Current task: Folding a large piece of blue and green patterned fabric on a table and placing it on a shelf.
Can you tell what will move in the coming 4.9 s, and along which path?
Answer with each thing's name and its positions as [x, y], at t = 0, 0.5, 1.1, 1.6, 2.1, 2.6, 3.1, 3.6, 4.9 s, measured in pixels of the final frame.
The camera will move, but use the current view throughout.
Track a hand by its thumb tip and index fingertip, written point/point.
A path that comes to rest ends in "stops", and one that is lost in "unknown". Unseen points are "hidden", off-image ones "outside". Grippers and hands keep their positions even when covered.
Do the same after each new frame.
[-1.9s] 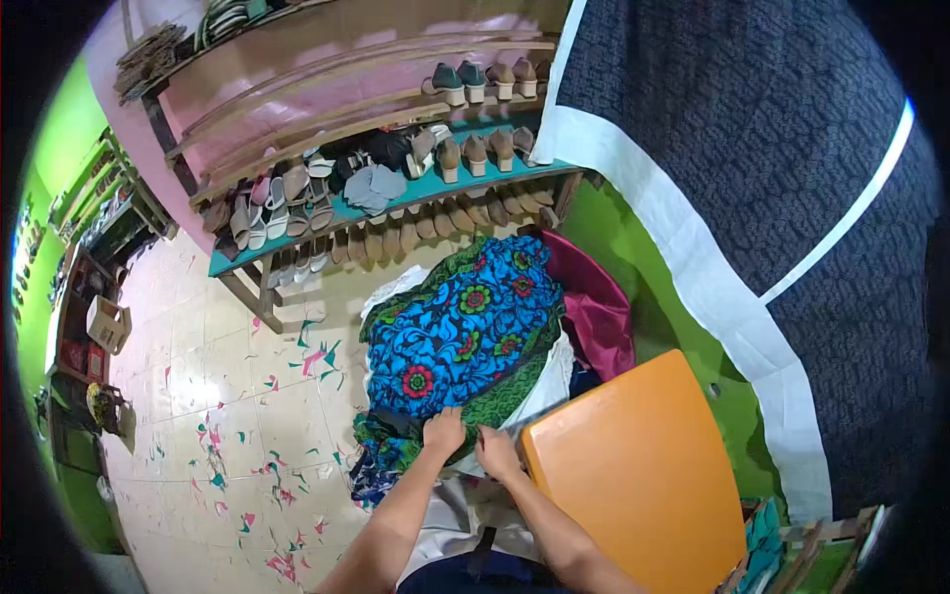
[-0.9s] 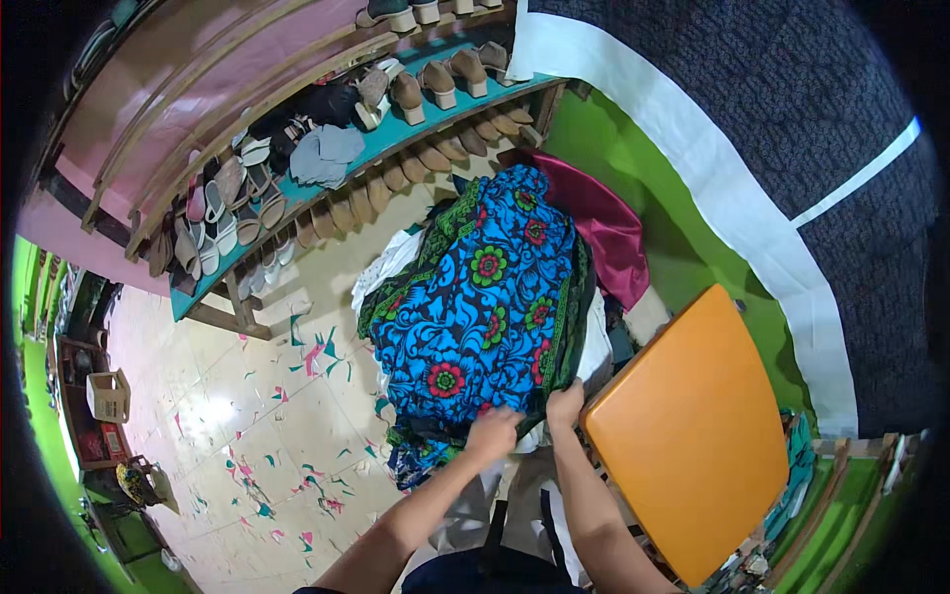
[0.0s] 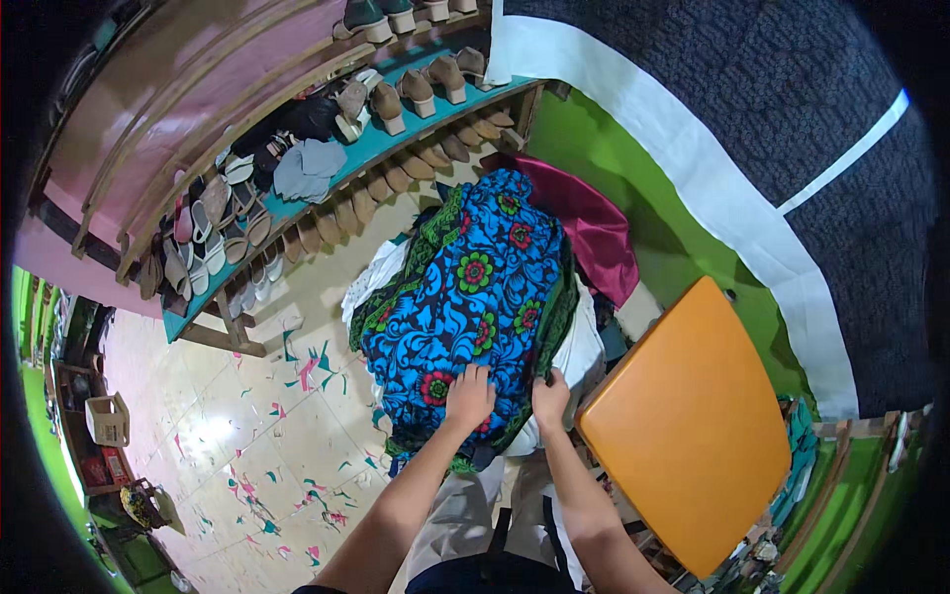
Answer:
blue and green floral fabric: [468, 309] [463, 306] [465, 339] [508, 358] [510, 351] [525, 347] [517, 338] [524, 354] [552, 523]
left hand: [490, 384]/[486, 371] [444, 368]/[481, 379] [531, 441]/[527, 428] [460, 377]/[448, 333] [448, 339]/[395, 310] [509, 353]/[508, 339] [503, 362]/[495, 354] [491, 336]/[502, 333] outside/[547, 583]
right hand: [540, 378]/[544, 370] [477, 412]/[479, 408] [514, 361]/[501, 360] [605, 381]/[604, 348] [616, 422]/[606, 402] [582, 367]/[564, 366] [529, 348]/[533, 338] [538, 441]/[519, 426] outside/[587, 585]

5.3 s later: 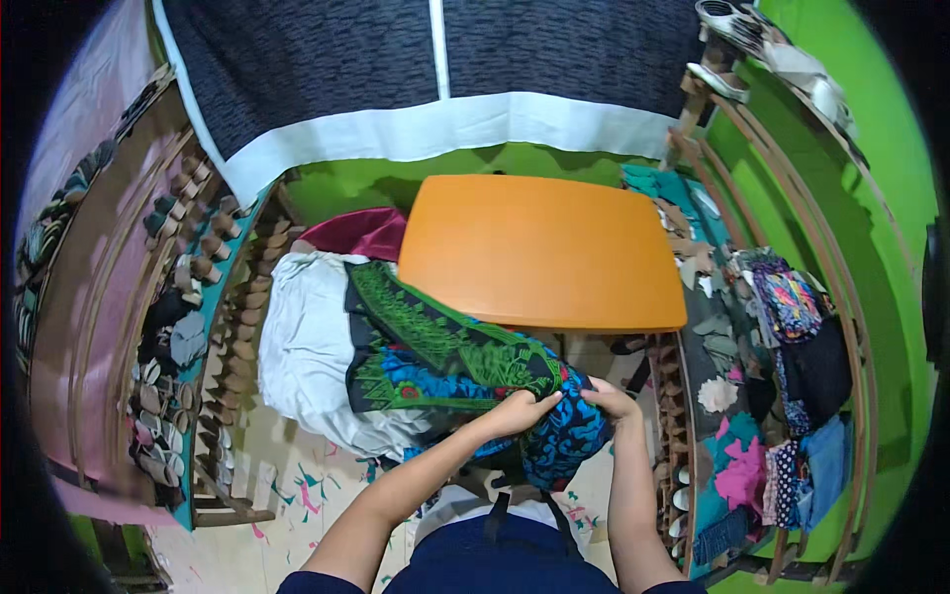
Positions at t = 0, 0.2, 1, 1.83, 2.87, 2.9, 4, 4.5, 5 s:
blue and green floral fabric: [482, 371] [531, 381] [630, 371] [578, 298] [552, 253] [559, 251] [557, 451] [588, 454] [605, 406]
left hand: [561, 394]/[553, 397] [621, 383]/[598, 411] [542, 333]/[535, 313] [472, 227]/[449, 194] [411, 192]/[416, 195] [403, 187]/[408, 188] [367, 381]/[409, 367] [486, 395]/[489, 380] [539, 434]/[518, 396]
right hand: [579, 391]/[565, 377] [654, 386]/[643, 358] [733, 303]/[737, 283] [690, 230]/[705, 213] [696, 216]/[683, 208] [699, 213]/[687, 205] [699, 401]/[685, 395] [647, 406]/[635, 384] [678, 398]/[656, 350]

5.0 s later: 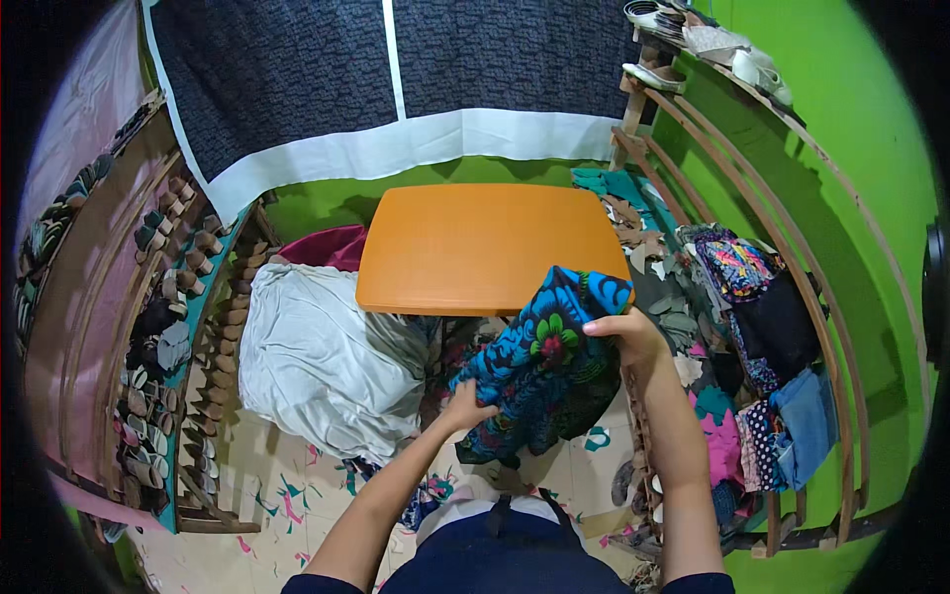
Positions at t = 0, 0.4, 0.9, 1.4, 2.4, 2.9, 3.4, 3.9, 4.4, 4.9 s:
blue and green floral fabric: [542, 368] [562, 335] [506, 369] [534, 336] [557, 340] [568, 338] [572, 334] [536, 348] [508, 341] [490, 271]
left hand: [493, 412]/[471, 380] [486, 352]/[475, 319] [537, 316]/[532, 309] [500, 387]/[452, 367] [539, 399]/[543, 425] [470, 327]/[474, 327] [502, 351]/[504, 348] [411, 281]/[409, 268] [389, 260]/[383, 241] [343, 190]/[338, 183]
right hand: [586, 329]/[561, 291] [644, 298]/[615, 258] [549, 330]/[547, 280] [556, 281]/[560, 254] [585, 281]/[593, 266] [621, 279]/[622, 269] [611, 275]/[609, 260] [653, 312]/[644, 291] [648, 264]/[644, 258] [639, 191]/[636, 188]

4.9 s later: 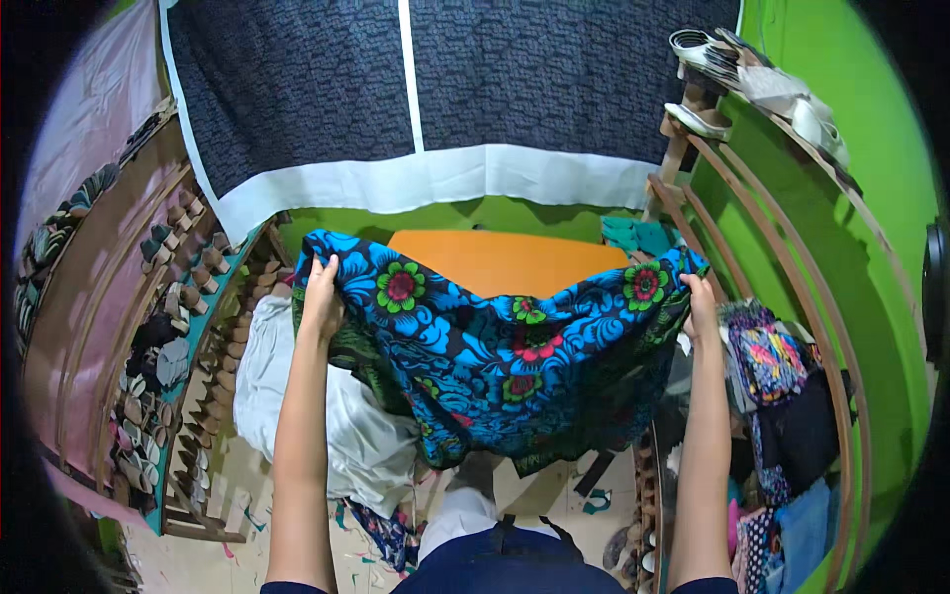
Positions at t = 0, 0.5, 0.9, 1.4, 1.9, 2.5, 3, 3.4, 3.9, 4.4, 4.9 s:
blue and green floral fabric: [497, 364] [489, 281] [506, 304] [508, 318] [529, 314] [514, 318] [528, 319] stops
left hand: [338, 251]/[336, 237] [358, 191]/[360, 187] [406, 223]/[388, 227] [421, 264]/[401, 256] [397, 270]/[374, 260] [546, 366]/[550, 343] [553, 370]/[557, 345] [586, 402]/[592, 375] [584, 399]/[590, 373] [585, 416]/[594, 388] [539, 368]/[537, 345]
right hand: [684, 273]/[681, 269] [642, 220]/[645, 214] [613, 250]/[613, 256] [626, 284]/[625, 279] [689, 306]/[688, 299] [613, 359]/[637, 345] [606, 403]/[629, 407] [600, 409]/[605, 418] [637, 412]/[637, 413] [629, 408]/[621, 412] [643, 367]/[647, 365]

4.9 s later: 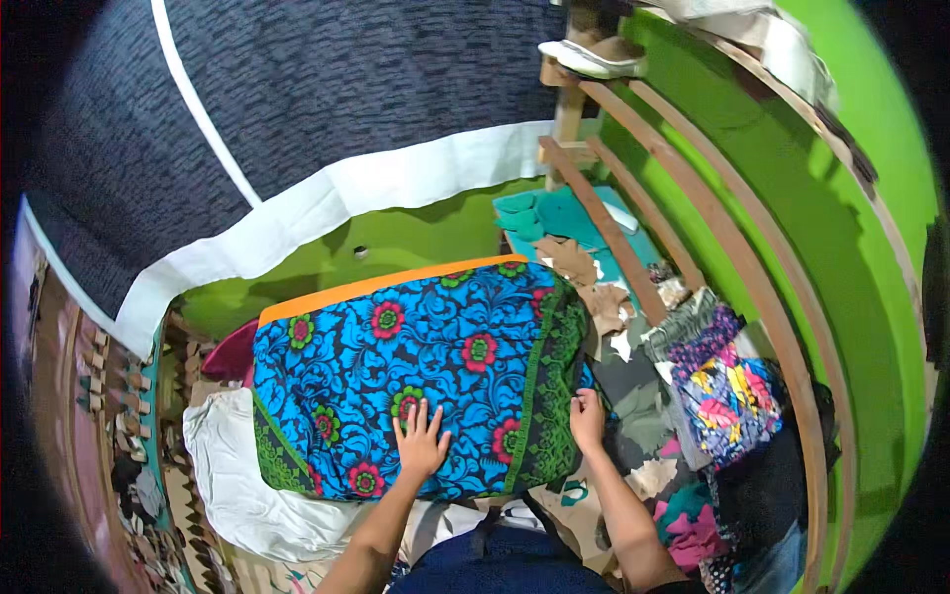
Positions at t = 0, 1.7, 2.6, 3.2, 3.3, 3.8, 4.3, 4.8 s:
blue and green floral fabric: [423, 383] [385, 375] [364, 380] [368, 384] [370, 384] [381, 386] [408, 384] [430, 386]
left hand: [446, 435]/[436, 409] [262, 356]/[270, 349] [296, 396]/[293, 396] [307, 422]/[307, 429] [322, 438]/[319, 443] [331, 389]/[318, 371] [423, 324]/[415, 303] [459, 295]/[452, 292]
right hand: [568, 400]/[573, 394] [307, 366]/[302, 354] [300, 376]/[300, 369] [308, 373]/[306, 366] [313, 372]/[307, 363] [378, 354]/[370, 335] [568, 289]/[579, 286] [563, 288]/[566, 293]

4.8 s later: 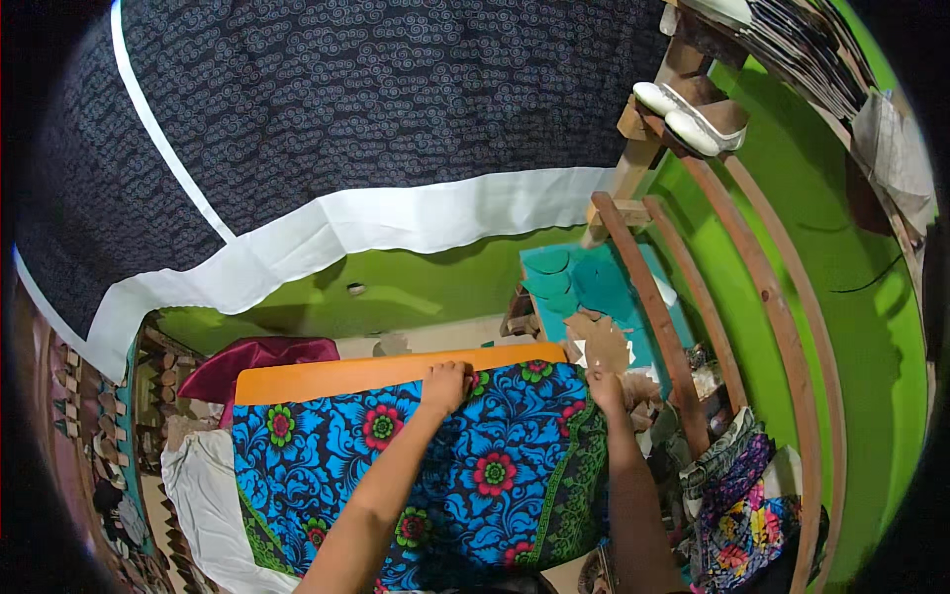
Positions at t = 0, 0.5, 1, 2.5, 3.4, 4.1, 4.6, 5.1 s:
blue and green floral fabric: [430, 475] [425, 470] [427, 475] [432, 493] [422, 492] [429, 488] [415, 484] [384, 459]
left hand: [470, 380]/[461, 372] [438, 385]/[434, 380] [425, 378]/[422, 375] [518, 416]/[515, 406] [508, 425]/[505, 419] [485, 416]/[485, 389] [316, 427]/[319, 398] [257, 377]/[258, 365]
right hand: [588, 372]/[589, 375] [602, 347]/[603, 348] [604, 353]/[611, 352] [555, 407]/[549, 410] [582, 396]/[588, 389] [631, 388]/[629, 371] [523, 381]/[513, 361] [557, 321]/[555, 313]

